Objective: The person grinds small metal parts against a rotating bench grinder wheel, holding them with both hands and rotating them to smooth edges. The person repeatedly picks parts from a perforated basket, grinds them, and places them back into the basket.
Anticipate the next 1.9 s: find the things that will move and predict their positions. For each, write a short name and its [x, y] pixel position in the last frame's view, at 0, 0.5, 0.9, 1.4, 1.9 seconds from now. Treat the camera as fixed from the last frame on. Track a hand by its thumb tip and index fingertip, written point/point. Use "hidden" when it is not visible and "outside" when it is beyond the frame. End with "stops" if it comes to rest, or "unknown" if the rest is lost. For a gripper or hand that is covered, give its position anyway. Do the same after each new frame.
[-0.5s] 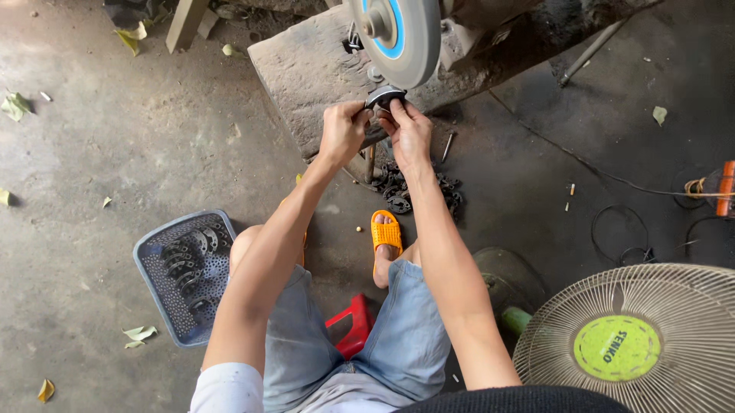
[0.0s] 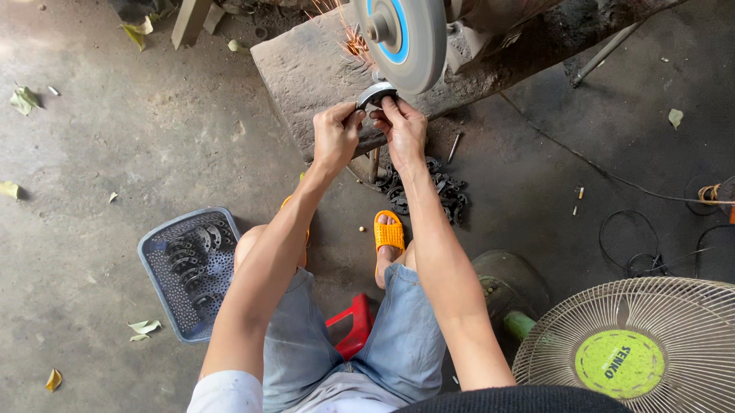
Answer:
left hand: [362, 112]/[360, 127] [365, 99]/[365, 107] [375, 95]/[371, 101] [346, 96]/[345, 100] [372, 110]/[375, 108]
right hand: [385, 97]/[381, 95] [391, 95]/[388, 93] [400, 97]/[396, 95] [374, 98]/[370, 94] [399, 100]/[397, 97]

